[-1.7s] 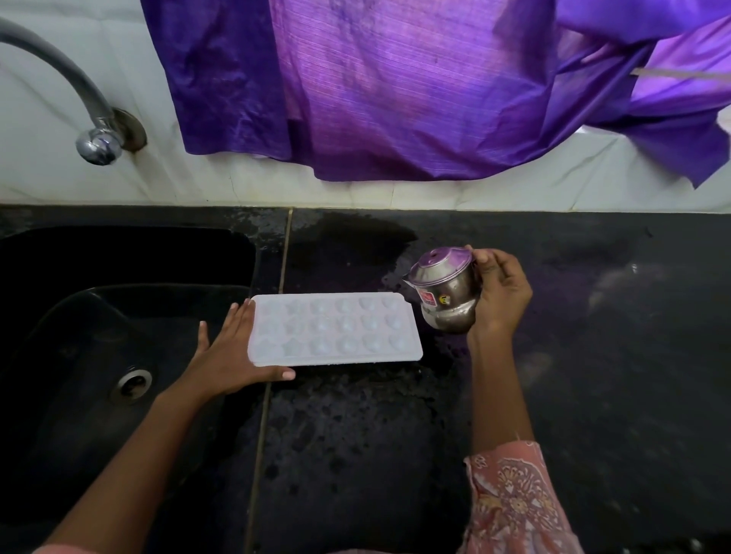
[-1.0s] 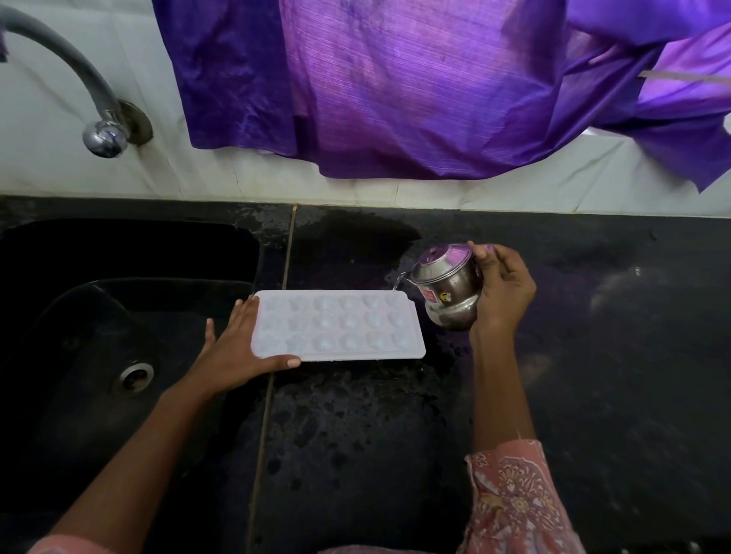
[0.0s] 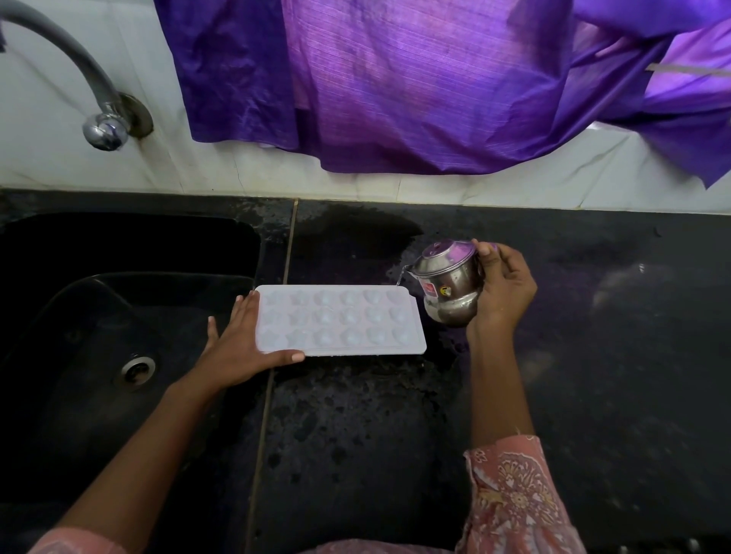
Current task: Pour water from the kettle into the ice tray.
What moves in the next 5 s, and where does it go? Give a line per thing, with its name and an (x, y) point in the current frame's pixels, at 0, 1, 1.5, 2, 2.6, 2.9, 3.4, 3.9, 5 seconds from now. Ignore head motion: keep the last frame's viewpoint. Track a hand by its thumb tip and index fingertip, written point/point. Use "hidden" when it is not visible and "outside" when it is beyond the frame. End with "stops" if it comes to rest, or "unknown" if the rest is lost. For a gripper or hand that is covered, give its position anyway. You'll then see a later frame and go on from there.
small steel kettle with lid: (448, 283) (426, 283) (424, 281) (424, 280) (418, 279) (407, 279) (401, 280) (399, 279) (378, 277)
right hand: (476, 242)/(484, 245) (449, 240)/(457, 240) (445, 236)/(454, 237) (445, 236)/(454, 236) (446, 240)/(450, 241) (431, 238)/(437, 238) (419, 236)/(427, 235) (415, 235)/(423, 233) (399, 234)/(405, 235)

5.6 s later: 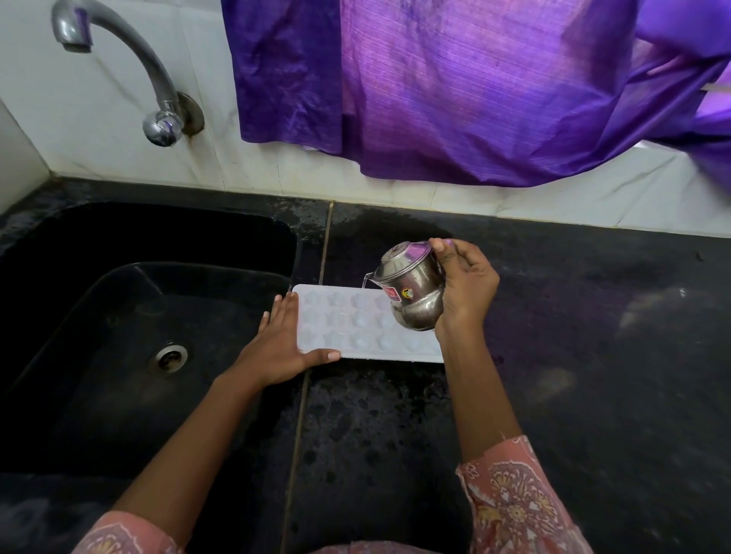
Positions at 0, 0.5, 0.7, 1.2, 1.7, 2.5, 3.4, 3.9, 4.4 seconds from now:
small steel kettle with lid: (411, 286) (409, 283) (409, 283) (411, 284) (390, 280) (385, 279) (375, 279) (358, 276) (357, 274)
right hand: (429, 241)/(437, 241) (428, 238)/(436, 237) (428, 238)/(436, 238) (434, 239)/(442, 240) (409, 236)/(416, 236) (401, 232)/(408, 231) (392, 235)/(399, 234) (371, 231)/(378, 228) (371, 228)/(379, 225)

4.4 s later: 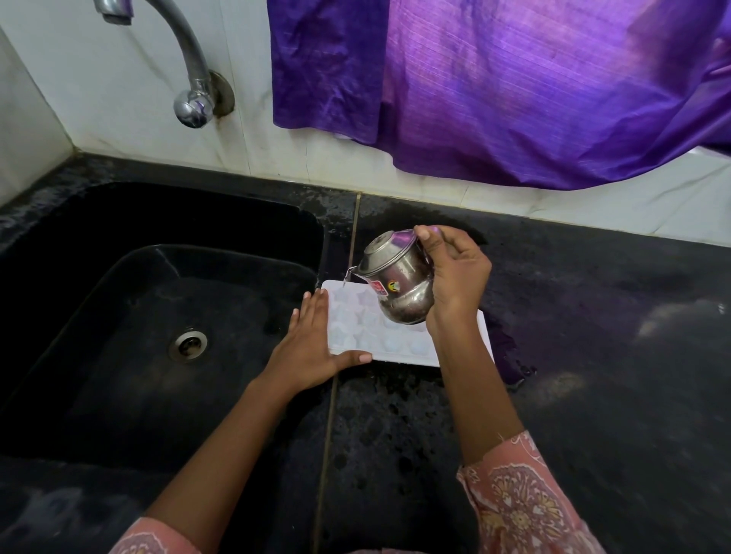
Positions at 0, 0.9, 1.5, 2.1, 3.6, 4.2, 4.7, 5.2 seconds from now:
small steel kettle with lid: (399, 276) (474, 281) (541, 317) (553, 321) (540, 314) (530, 311) stops
right hand: (416, 229)/(426, 227) (506, 236)/(510, 240) (571, 274)/(584, 277) (580, 274)/(598, 277) (568, 267)/(579, 268) (554, 263)/(571, 263) stops

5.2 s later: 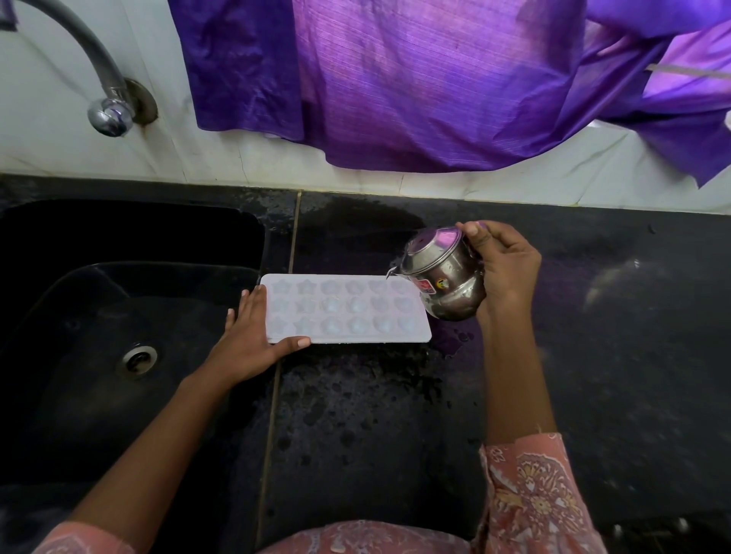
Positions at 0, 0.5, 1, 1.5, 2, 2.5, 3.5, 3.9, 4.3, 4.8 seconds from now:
small steel kettle with lid: (443, 273) (425, 273) (415, 274) (413, 273) (412, 275) (403, 271) (385, 271) (386, 269) (386, 269) (371, 268)
right hand: (460, 225)/(471, 225) (442, 227)/(451, 227) (428, 227)/(437, 225) (425, 225)/(434, 222) (424, 227)/(433, 224) (418, 223)/(426, 222) (394, 220)/(402, 218) (398, 218)/(408, 216) (399, 216)/(407, 214) (383, 218)/(390, 217)

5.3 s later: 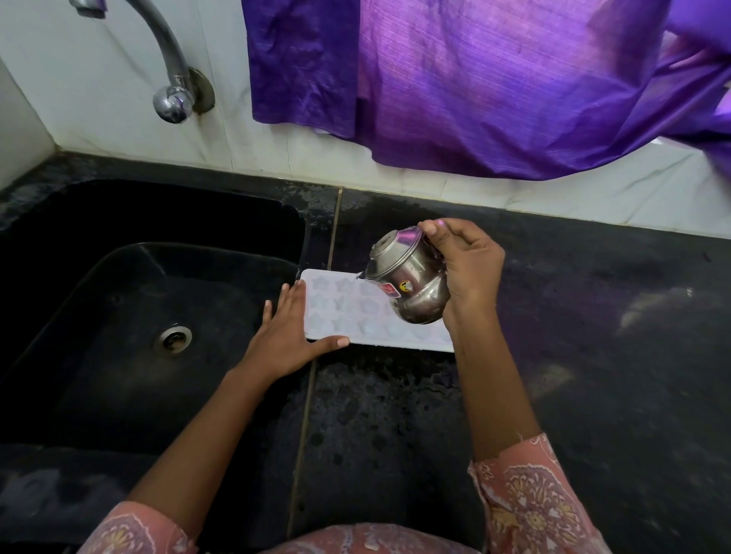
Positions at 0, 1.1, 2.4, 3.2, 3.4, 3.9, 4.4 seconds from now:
small steel kettle with lid: (409, 275) (406, 271) (370, 269) (375, 267) (393, 260) (488, 297) (511, 325)
right hand: (419, 225)/(429, 222) (421, 219)/(430, 218) (377, 220)/(388, 215) (389, 216)/(397, 215) (414, 210)/(420, 211) (516, 250)/(525, 252) (534, 278)/(548, 280)

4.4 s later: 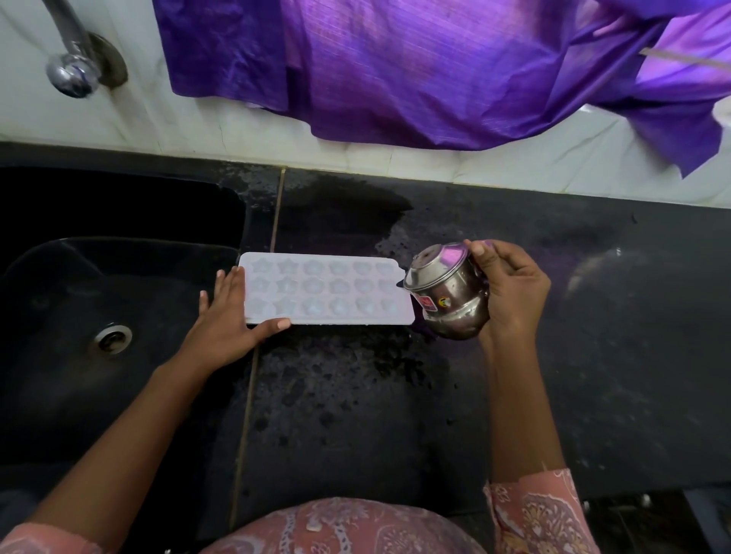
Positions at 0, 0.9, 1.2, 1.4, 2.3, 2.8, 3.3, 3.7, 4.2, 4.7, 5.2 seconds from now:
small steel kettle with lid: (448, 291) (457, 289) (457, 289) (456, 288) (433, 286) (434, 282) (433, 281) (430, 282) (403, 280) (400, 279) (400, 272)
right hand: (466, 243)/(479, 244) (476, 239)/(490, 238) (475, 239)/(489, 237) (477, 239)/(489, 237) (447, 237)/(460, 236) (447, 234)/(458, 231) (448, 230)/(460, 228) (449, 231)/(460, 228) (416, 232)/(426, 229) (407, 229)/(418, 224) (409, 220)/(420, 214)

